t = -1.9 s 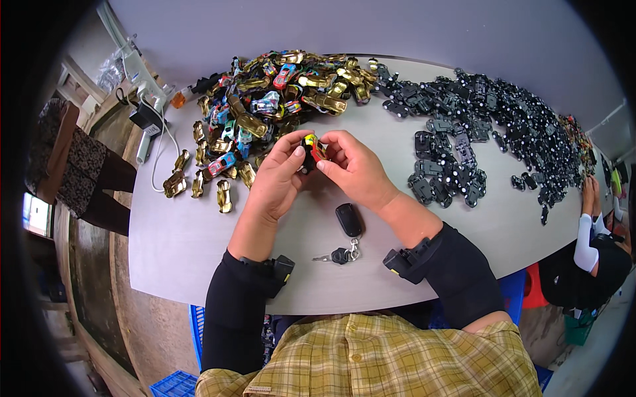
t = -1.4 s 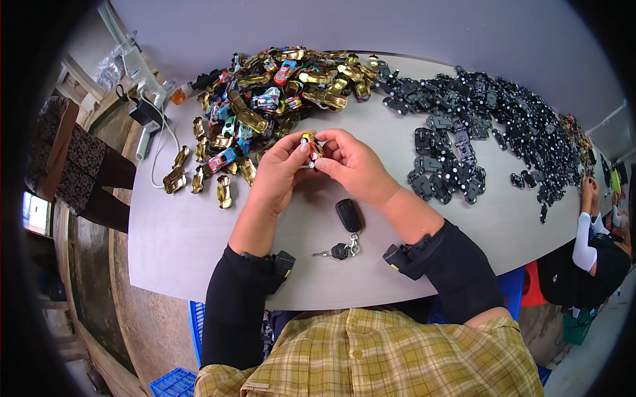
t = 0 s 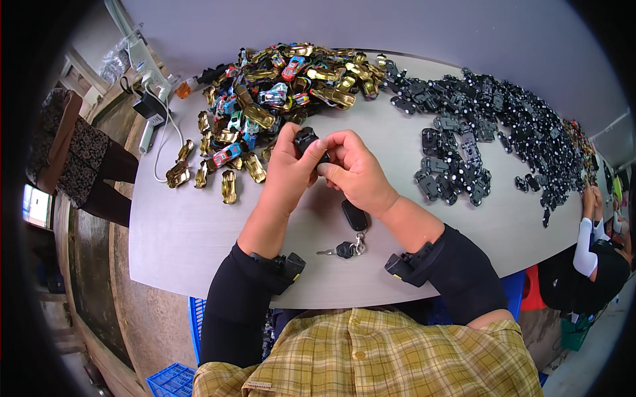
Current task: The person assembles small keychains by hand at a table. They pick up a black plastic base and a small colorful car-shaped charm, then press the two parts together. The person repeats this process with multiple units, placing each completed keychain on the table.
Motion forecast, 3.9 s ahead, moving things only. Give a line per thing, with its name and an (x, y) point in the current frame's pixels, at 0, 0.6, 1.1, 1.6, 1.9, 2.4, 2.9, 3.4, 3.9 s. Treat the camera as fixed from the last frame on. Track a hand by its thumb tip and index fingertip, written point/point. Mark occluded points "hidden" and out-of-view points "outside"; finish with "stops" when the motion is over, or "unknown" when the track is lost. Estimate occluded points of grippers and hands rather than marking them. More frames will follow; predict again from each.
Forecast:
red and yellow toy car shell: hidden hidden (326, 162) (327, 152) (281, 176) (209, 220) hidden hidden hidden
black plastic car base: (310, 145) (309, 146) (315, 152) (321, 160) (325, 165) (212, 233) hidden hidden hidden
green and white toy car shell: hidden hidden (277, 148) (277, 148) (277, 148) (277, 148) (277, 148) (283, 145) (329, 156)
left hand: (319, 139)/(310, 136) (320, 136)/(309, 141) (323, 141)/(324, 140) (334, 164)/(332, 158) (332, 171)/(329, 168) (213, 222)/(217, 221) (189, 267)/(186, 252) (277, 157)/(275, 149) (324, 144)/(330, 144)
right hand: (321, 167)/(322, 144) (326, 165)/(323, 146) (335, 144)/(333, 136) (337, 151)/(336, 149) (337, 159)/(338, 156) (423, 130)/(432, 117) (345, 159)/(342, 136) (344, 156)/(342, 145) (344, 155)/(337, 137)

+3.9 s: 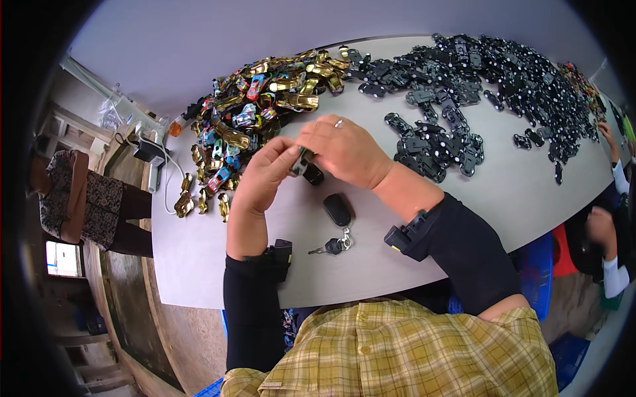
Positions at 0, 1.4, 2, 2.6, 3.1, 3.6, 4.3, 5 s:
green and white toy car shell: (302, 161) (312, 144) stops
black plastic car base: (312, 174) (301, 156) (302, 154) stops
left hand: (295, 151)/(302, 149) (297, 145)/(305, 130) (305, 149)/(304, 134) (307, 149)/(305, 132) stops
right hand: (317, 157)/(303, 142) (316, 157)/(315, 135) (311, 160)/(310, 140) stops

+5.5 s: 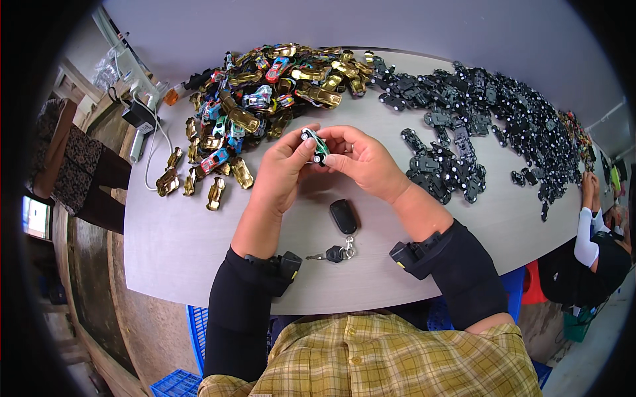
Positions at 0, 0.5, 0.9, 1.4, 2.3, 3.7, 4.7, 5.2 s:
black plastic car base: (312, 147) (309, 145) (305, 147) (306, 149) (303, 150) (322, 164) hidden hidden
green and red toy car shell with gold interior: (242, 173) (242, 173) (242, 173) (242, 173) (242, 173) (242, 173) (242, 173) (314, 135)
left hand: (312, 138)/(318, 128) (309, 135)/(317, 138) (309, 129)/(307, 140) (318, 137)/(303, 143) (312, 135)/(308, 135) (337, 151)/(338, 156) (212, 243)/(209, 223) (307, 147)/(302, 145)
right hand: (326, 157)/(319, 138) (320, 157)/(326, 150) (320, 154)/(323, 156) (314, 171)/(315, 148) (322, 162)/(319, 152) (403, 137)/(405, 126) (349, 134)/(351, 131) (338, 144)/(338, 122)

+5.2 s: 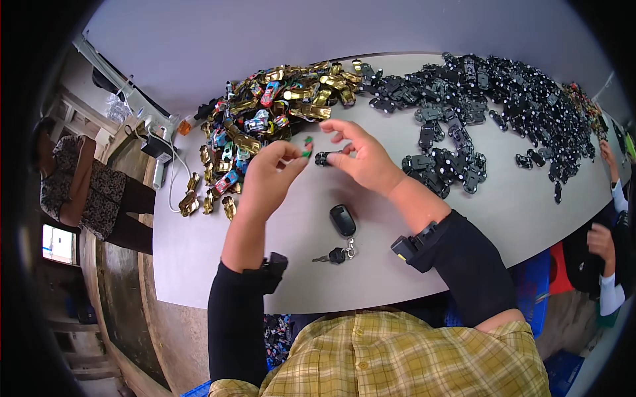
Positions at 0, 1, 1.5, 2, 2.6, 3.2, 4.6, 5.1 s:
green and red toy car shell with gold interior: (307, 149) (315, 160) (315, 153) (310, 157) (310, 156) (306, 162) hidden hidden
black plastic car base: (326, 159) (289, 164) (293, 160) (306, 167) (307, 165) (302, 166) (298, 166) (306, 166)
left hand: (302, 161)/(298, 159) (293, 165)/(287, 146) (284, 154)/(290, 136) (304, 163)/(304, 144) (304, 161)/(305, 142) (301, 157)/(308, 148) (303, 151)/(300, 158) (313, 155)/(305, 160)
right hand: (331, 154)/(327, 134) (322, 173)/(319, 155) (318, 169)/(316, 145) (318, 172)/(313, 149) (319, 171)/(313, 150) (314, 178)/(308, 153) (311, 183)/(306, 160) (315, 180)/(313, 158)

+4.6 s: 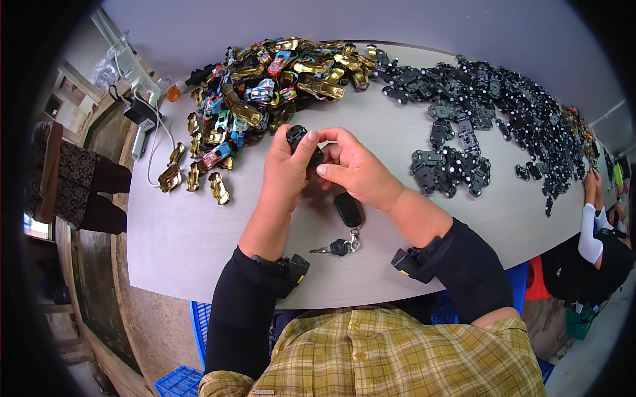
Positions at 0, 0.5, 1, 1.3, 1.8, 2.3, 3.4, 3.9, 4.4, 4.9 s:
black plastic car base: (304, 146) (312, 147) (322, 154) (324, 156) (314, 164) (172, 303) hidden hidden hidden hidden
green and white toy car shell with gold interior: (219, 188) (219, 188) (219, 188) (219, 188) (219, 188) (219, 188) (219, 188) (238, 175) (267, 173) (265, 179)
black plastic car base: hidden hidden hidden hidden hidden hidden hidden (424, 227) (414, 202) (401, 195)
left hand: (314, 130)/(308, 137) (324, 136)/(312, 140) (336, 155)/(335, 149) (339, 160)/(337, 155) (319, 151)/(326, 156) (171, 293)/(175, 293) (183, 267)/(180, 252) (245, 213)/(241, 195) (268, 218)/(267, 192) (261, 208)/(265, 194)
right hand: (319, 166)/(315, 141) (322, 163)/(321, 139) (332, 143)/(330, 142) (335, 145)/(337, 146) (353, 134)/(352, 130) (417, 118)/(434, 91) (355, 142)/(348, 117) (410, 188)/(412, 155) (413, 217)/(405, 190) (335, 168)/(321, 147)

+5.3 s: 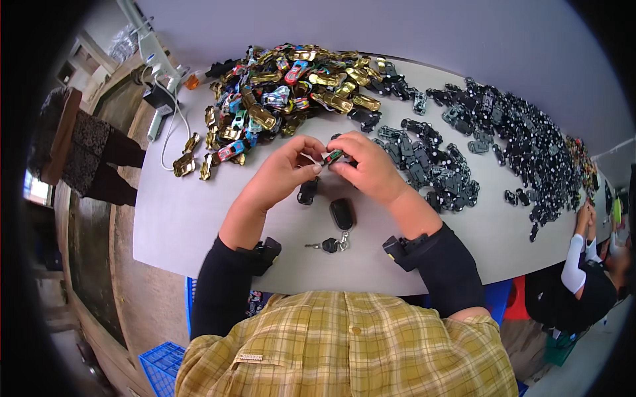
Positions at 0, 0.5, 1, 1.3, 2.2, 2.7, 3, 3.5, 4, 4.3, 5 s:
green and white toy car shell with gold interior: (333, 158) (339, 162) (324, 164) (323, 164) (323, 141) (321, 144) (319, 145) (313, 145) (311, 148) hidden hidden
black plastic car base: (308, 191) (307, 176) (293, 145) (287, 145) (306, 142) (308, 146) (308, 146) (302, 147) (300, 150) (297, 152) (288, 149)
black plastic car base: (379, 200) (358, 187) stops
left hand: (315, 169)/(315, 152) (299, 182)/(306, 167) (287, 136)/(300, 137) (284, 136)/(298, 135) (307, 148)/(313, 129) (314, 154)/(314, 132) (313, 154)/(313, 133) (309, 148)/(311, 135) (306, 144)/(313, 141) (302, 143)/(302, 144) (296, 138)/(292, 141)
right hand: (335, 167)/(333, 149) (336, 167)/(338, 161) (329, 170)/(330, 152) (332, 170)/(329, 152) (321, 158)/(328, 136) (321, 158)/(324, 140) (320, 159)/(322, 140) (319, 161)/(317, 138) (317, 162)/(314, 142) (313, 166)/(311, 150) (316, 235)/(312, 221)

